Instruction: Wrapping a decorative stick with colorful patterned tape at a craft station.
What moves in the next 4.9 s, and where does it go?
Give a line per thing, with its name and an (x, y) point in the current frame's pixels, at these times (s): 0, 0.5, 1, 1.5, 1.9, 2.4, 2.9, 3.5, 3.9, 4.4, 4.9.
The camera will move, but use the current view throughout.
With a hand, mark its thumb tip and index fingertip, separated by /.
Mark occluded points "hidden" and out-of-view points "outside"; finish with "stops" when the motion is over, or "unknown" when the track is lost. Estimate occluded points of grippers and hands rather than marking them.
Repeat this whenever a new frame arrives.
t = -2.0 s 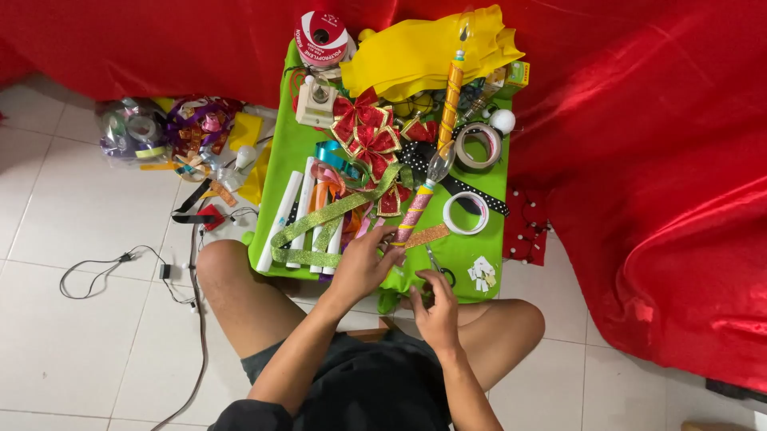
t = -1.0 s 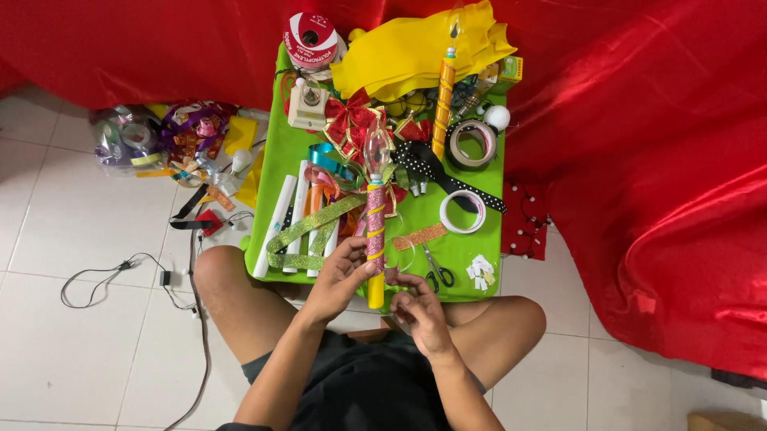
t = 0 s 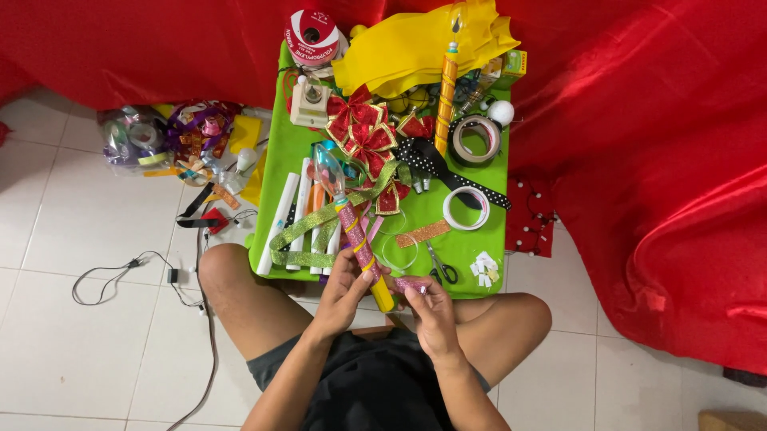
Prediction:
pink and yellow candle stick with clear bulb: (354, 231) (351, 233) (356, 236) (351, 240) (343, 242) (346, 242) (348, 242) (348, 242) (348, 242) (349, 244) (351, 248)
left hand: (369, 273)/(368, 253) (371, 272)/(370, 252) (374, 277)/(374, 247) (399, 289)/(374, 257) (390, 283)/(367, 260) (395, 291)/(365, 253) stops
right hand: (408, 289)/(403, 284) (400, 299)/(400, 296) (398, 299)/(396, 298) (402, 293)/(400, 294) (408, 290)/(406, 290) (398, 295)/(397, 297) (404, 292)/(401, 297) (407, 290)/(403, 293) (413, 296)/(416, 294) (405, 296)/(407, 289) (406, 294)/(406, 290)

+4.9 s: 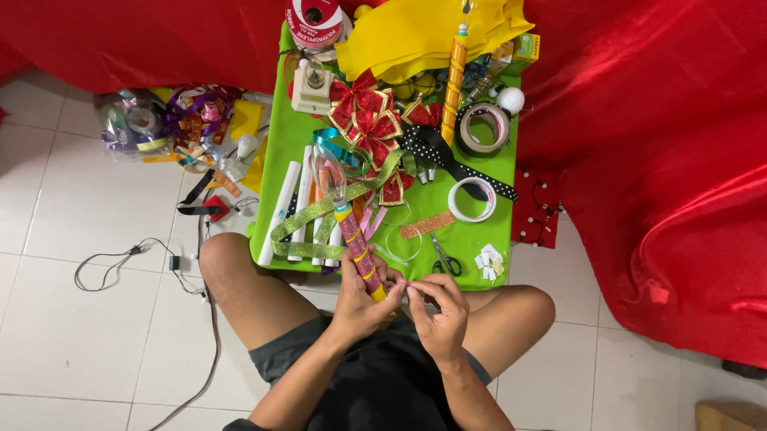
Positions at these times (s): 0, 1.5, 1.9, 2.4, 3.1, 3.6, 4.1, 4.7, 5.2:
pink and yellow candle stick with clear bulb: (355, 241) (348, 238) (324, 228) (330, 229) (332, 231) (332, 231) (335, 235) (342, 238) (345, 238)
small white tape backing scrap: (407, 285) (425, 280) (500, 263) (499, 264) (501, 263) (497, 264) (488, 261) hidden hidden
left hand: (402, 285)/(377, 253) (400, 283)/(369, 244) (383, 276)/(350, 239) (385, 276)/(353, 240) (387, 278)/(356, 242) (384, 277)/(354, 243) (385, 275)/(355, 240) (394, 269)/(366, 250) (353, 259)/(365, 240)
right hand: (411, 288)/(410, 284) (430, 278)/(427, 281) (503, 264)/(504, 263) (502, 266)/(507, 266) (504, 267)/(504, 256) (499, 268)/(502, 258) (491, 269)/(492, 262) (394, 286)/(398, 277) (406, 277)/(408, 276)

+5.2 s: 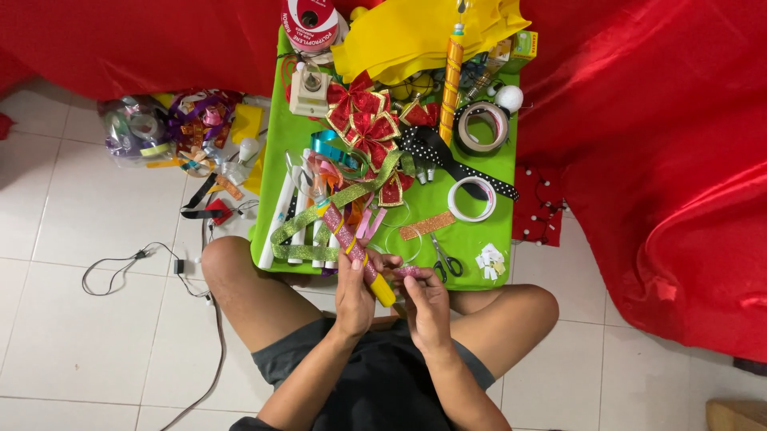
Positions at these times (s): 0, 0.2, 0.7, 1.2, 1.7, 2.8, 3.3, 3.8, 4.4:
left hand: (353, 261)/(365, 242) (355, 260)/(366, 241) (366, 263)/(370, 248) (373, 264)/(369, 250) (378, 265)/(364, 251) (377, 262)/(365, 250) stops
right hand: (407, 278)/(410, 276) (416, 278)/(418, 278) (413, 288)/(416, 285) (407, 292)/(407, 280) (407, 296)/(407, 288) (402, 291)/(413, 275) (395, 304)/(413, 283) (400, 300)/(415, 279) (407, 294)/(408, 269)

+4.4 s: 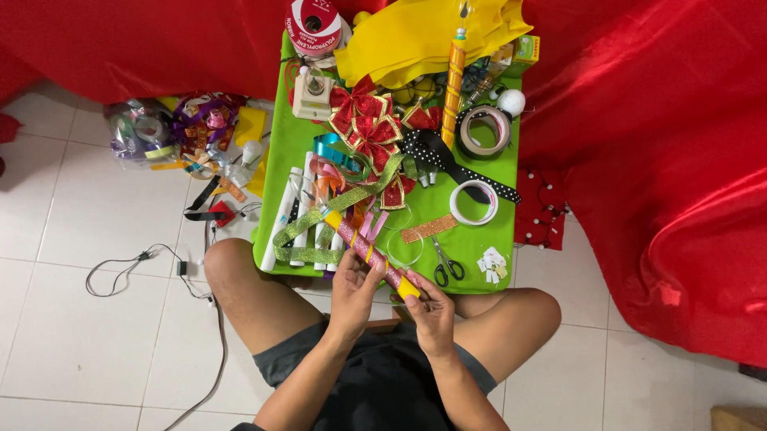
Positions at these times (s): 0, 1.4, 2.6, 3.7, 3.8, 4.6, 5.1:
pink and yellow candle stick with clear bulb: (356, 242) (358, 241) (416, 264) (360, 249) (358, 250) (363, 250) (371, 249)
left hand: (383, 263)/(376, 243) (387, 262)/(375, 241) (420, 306)/(415, 278) (367, 281)/(362, 260) (366, 280)/(361, 260) (371, 277)/(367, 258) (377, 274)/(376, 253)
right hand: (407, 297)/(409, 272) (404, 296)/(410, 277) (415, 283)/(419, 263) (449, 257)/(444, 248) (438, 261)/(433, 253) (436, 250)/(438, 243) (385, 298)/(384, 279)

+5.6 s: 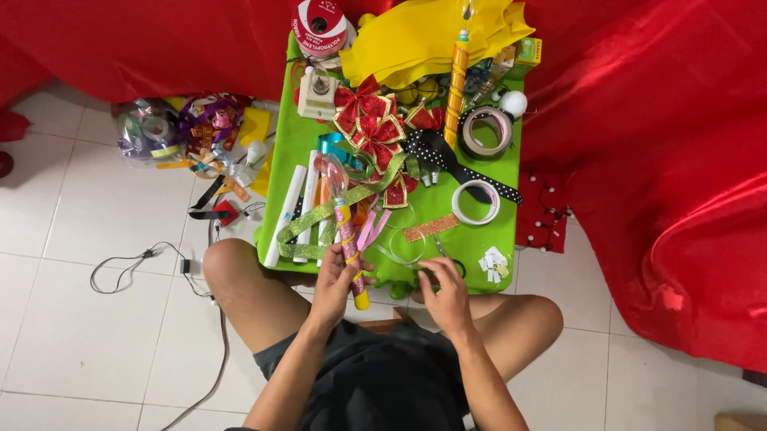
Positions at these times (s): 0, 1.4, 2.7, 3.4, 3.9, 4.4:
pink and yellow candle stick with clear bulb: (348, 238) (354, 258) (329, 257) (339, 259) (339, 259) (359, 272)
long white tape backing strip: (405, 247) (405, 247) (389, 253) (391, 265) (399, 274) (405, 261)
left hand: (357, 261)/(353, 245) (360, 266)/(363, 258) (334, 263)/(336, 253) (344, 267)/(346, 256) (356, 272)/(348, 256) (386, 286)/(369, 267)
right hand: (423, 271)/(421, 263) (386, 304)/(384, 280) (411, 255)/(412, 254) (410, 271)/(412, 270) (419, 274)/(421, 275) (423, 269)/(420, 267)

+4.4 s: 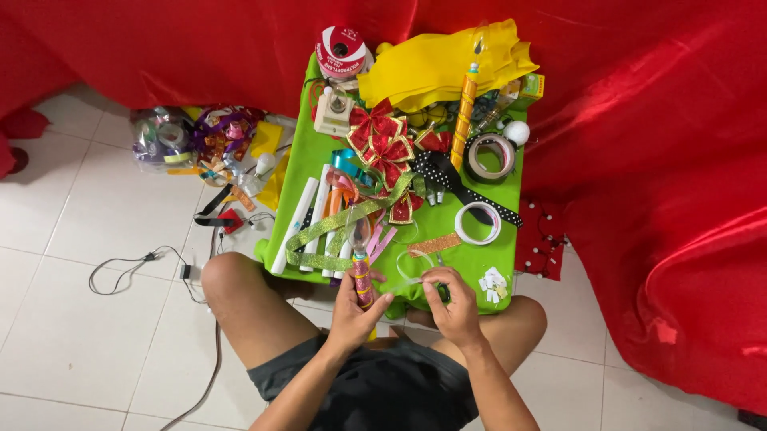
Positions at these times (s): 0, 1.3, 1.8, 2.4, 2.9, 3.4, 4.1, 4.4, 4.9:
pink and yellow candle stick with clear bulb: (363, 283) (373, 246) (379, 268) (366, 282) (370, 289) (373, 295) (354, 277) (355, 289) (394, 308)
long white tape backing strip: (410, 274) (421, 251) (418, 264) (409, 297) (403, 306) (399, 308) hidden hidden hidden
left hand: (389, 298)/(373, 279) (403, 248)/(388, 247) (407, 273)/(393, 269) (396, 292)/(378, 289) (397, 304)/(380, 295) (400, 314)/(385, 303) (353, 282)/(358, 266) (368, 296)/(359, 278) (396, 326)/(385, 303)
right hand: (426, 283)/(424, 281) (410, 267)/(413, 266) (413, 276)/(415, 274) (399, 312)/(403, 300) (395, 301)/(387, 292) (401, 300)/(400, 295) (411, 294)/(408, 293) (408, 303)/(407, 308) (422, 299)/(419, 299)

